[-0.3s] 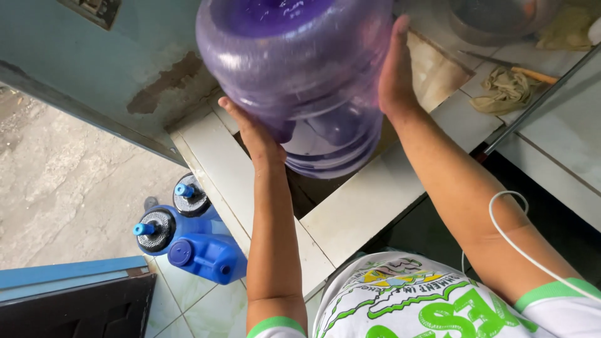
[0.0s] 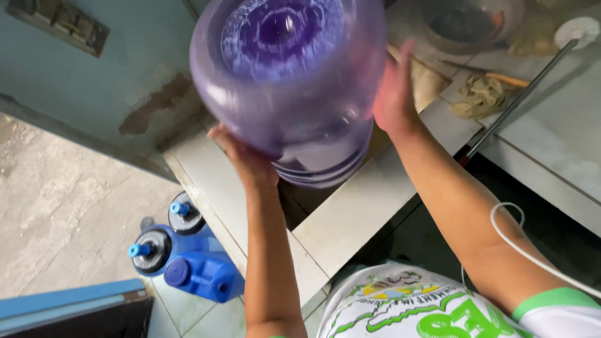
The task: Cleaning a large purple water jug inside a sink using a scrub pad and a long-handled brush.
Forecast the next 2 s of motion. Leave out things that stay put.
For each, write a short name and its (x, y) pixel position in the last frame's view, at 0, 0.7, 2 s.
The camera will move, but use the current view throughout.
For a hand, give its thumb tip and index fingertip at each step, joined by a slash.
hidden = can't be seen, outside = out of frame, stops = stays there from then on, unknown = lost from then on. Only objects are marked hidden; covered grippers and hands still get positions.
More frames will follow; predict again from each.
large purple water jug: (296, 86) (380, 119) outside
left hand: (214, 129)/(233, 112) (338, 188)/(300, 115) outside
right hand: (413, 33)/(357, 27) (472, 99)/(459, 64) outside

